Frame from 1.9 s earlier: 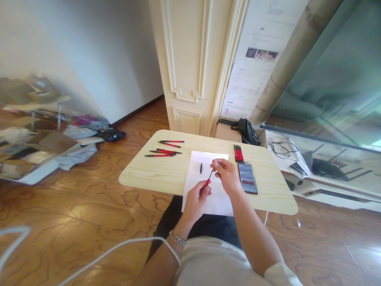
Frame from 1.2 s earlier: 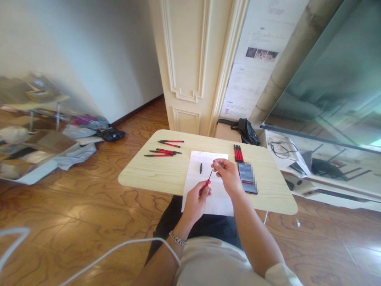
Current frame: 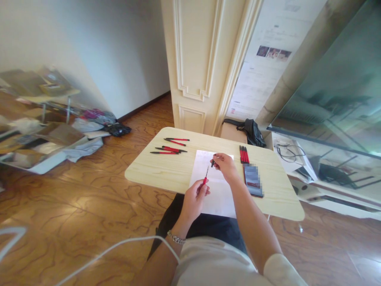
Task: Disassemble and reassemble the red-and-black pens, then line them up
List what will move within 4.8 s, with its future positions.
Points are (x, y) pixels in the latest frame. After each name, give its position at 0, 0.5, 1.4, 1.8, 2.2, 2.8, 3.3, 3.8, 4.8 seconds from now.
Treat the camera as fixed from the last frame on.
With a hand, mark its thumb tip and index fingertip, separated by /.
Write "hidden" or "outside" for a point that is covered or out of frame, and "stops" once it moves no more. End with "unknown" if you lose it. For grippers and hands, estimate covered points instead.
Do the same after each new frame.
red-and-black pen: (204, 182) (212, 183) (212, 184) (213, 184) (215, 189) (212, 186) (216, 189) stops
black pen tip section: (213, 163) (224, 162) (219, 175) (219, 176) (221, 176) hidden hidden hidden hidden
left hand: (207, 185)/(209, 181) (215, 187)/(216, 182) (214, 188)/(216, 183) (215, 188)/(216, 183) (217, 190)/(221, 190) (216, 190)/(215, 189) (220, 190)/(219, 191) stops
right hand: (212, 157)/(212, 158) (226, 157)/(225, 155) (220, 167)/(218, 168) (219, 169)/(217, 169) (222, 170)/(218, 172) (216, 174)/(218, 180) (222, 172)/(219, 175) (221, 172)/(217, 172) (222, 171)/(216, 171)

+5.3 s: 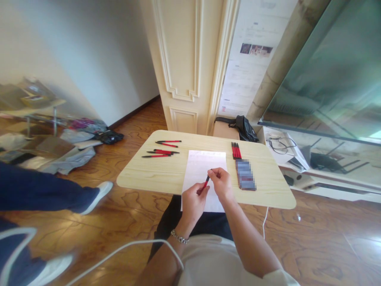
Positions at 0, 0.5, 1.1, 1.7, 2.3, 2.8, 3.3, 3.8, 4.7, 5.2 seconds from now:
red-and-black pen: (205, 184) (200, 178) (224, 173) (227, 170) (230, 169) (227, 159) (222, 160) (220, 162) (227, 160) (231, 167)
left hand: (210, 188)/(209, 186) (203, 178)/(203, 176) (210, 183)/(208, 178) (205, 179)/(203, 176) (208, 166)/(211, 162) (208, 172)/(210, 167) (208, 172)/(210, 166) (209, 172)/(210, 166) (208, 171)/(209, 166) (208, 169)/(209, 164)
right hand: (210, 171)/(210, 173) (214, 173)/(212, 171) (239, 160)/(235, 161) (236, 156)/(232, 160) (241, 154)/(235, 158) (238, 149)/(228, 155) (214, 159)/(214, 162) (213, 162)/(212, 163) (221, 155)/(218, 159) (240, 156)/(231, 160)

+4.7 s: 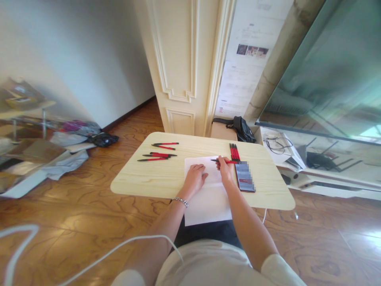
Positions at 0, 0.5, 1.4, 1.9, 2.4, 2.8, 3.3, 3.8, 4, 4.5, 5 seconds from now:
red-and-black pen: (226, 161) (230, 169) (220, 175) (216, 177) (233, 157) (243, 151) (241, 152) stops
white sheet of paper: (207, 188) (207, 188) (207, 188) (207, 188) (207, 188) (207, 188) (208, 183) (208, 180) (208, 180) (207, 184) (207, 184)
left hand: (207, 173)/(208, 168) (206, 171)/(207, 166) (218, 185)/(220, 180) (217, 176)/(217, 178) (226, 166)/(226, 162) (203, 180)/(203, 175) (204, 183)/(204, 177) (205, 179)/(204, 174) (205, 178)/(205, 173) (205, 185)/(205, 178) (155, 161)/(156, 160)
right hand: (219, 157)/(217, 161) (239, 158)/(230, 162) (234, 166)/(229, 166) (221, 187)/(219, 184) (234, 163)/(233, 161) (244, 154)/(244, 153) (241, 155)/(242, 155) (240, 155)/(241, 155) (240, 155)/(241, 155) (240, 154)/(242, 155) (216, 175)/(215, 172)

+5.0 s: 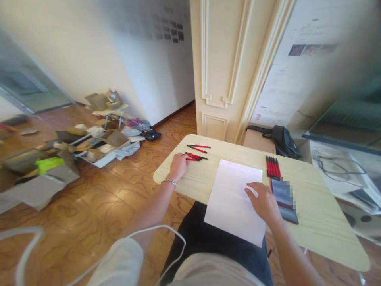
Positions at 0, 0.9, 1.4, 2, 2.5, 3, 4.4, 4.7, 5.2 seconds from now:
red-and-black pen: (186, 160) (215, 173) (235, 187) (234, 188) (234, 192) (238, 191) (238, 192) (242, 192) (240, 197)
left hand: (190, 160)/(190, 160) (214, 175)/(213, 168) (236, 190)/(234, 189) (234, 190)/(233, 190) (232, 192)/(234, 194) (239, 196)/(241, 199) (227, 199)/(229, 197) (234, 195)/(233, 192) (244, 196)/(242, 198)
right hand: (249, 189)/(247, 184) (243, 194)/(242, 189) (243, 194)/(243, 188) (244, 194)/(243, 188) (251, 195)/(246, 188) (251, 195)/(245, 188) (237, 183)/(244, 187) (240, 182)/(241, 188) (244, 187)/(239, 184)

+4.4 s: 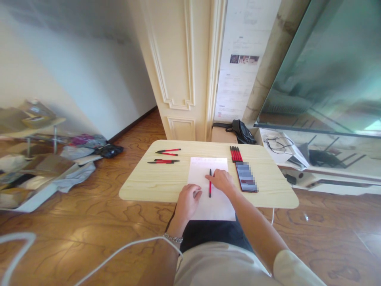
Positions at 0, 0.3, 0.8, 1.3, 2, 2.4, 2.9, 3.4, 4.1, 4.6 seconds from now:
red-and-black pen: (210, 184) (213, 182) (209, 186) (210, 189) (209, 192) stops
left hand: (200, 192)/(202, 190) (205, 186)/(205, 184) (212, 183)/(212, 186) (213, 184)/(213, 194) (212, 186)/(215, 193) (212, 186)/(215, 190) (212, 187)/(215, 190) (212, 187)/(213, 184) stops
right hand: (208, 176)/(215, 177) (210, 174)/(212, 179) (211, 176)/(207, 175) (211, 171)/(207, 177) (211, 173)/(207, 176) stops

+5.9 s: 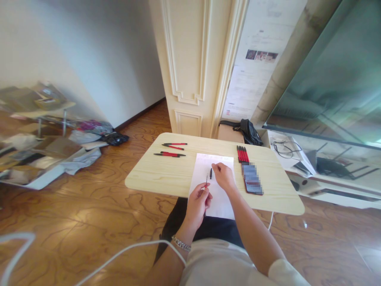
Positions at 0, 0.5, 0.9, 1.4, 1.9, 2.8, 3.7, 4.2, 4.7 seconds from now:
red-and-black pen: (205, 199) (211, 200) (209, 200) (210, 200) (214, 201) (214, 201) (218, 202) (217, 200) (217, 192)
thin pen refill: (207, 180) (213, 182) (211, 181) (212, 181) (217, 185) (221, 175) stops
left hand: (209, 188)/(210, 184) (215, 191)/(216, 188) (212, 190)/(213, 187) (214, 190)/(215, 188) (219, 190)/(220, 187) (217, 190)/(218, 186) (222, 191)/(219, 193) (219, 189)/(219, 189) (217, 184)/(217, 183)
right hand: (212, 166)/(212, 172) (217, 169)/(218, 175) (215, 172)/(218, 175) (215, 186)/(222, 181) (217, 178)/(215, 181) (221, 167)/(221, 171) (221, 183)/(217, 183) (223, 173)/(222, 174) (220, 192)/(219, 192)

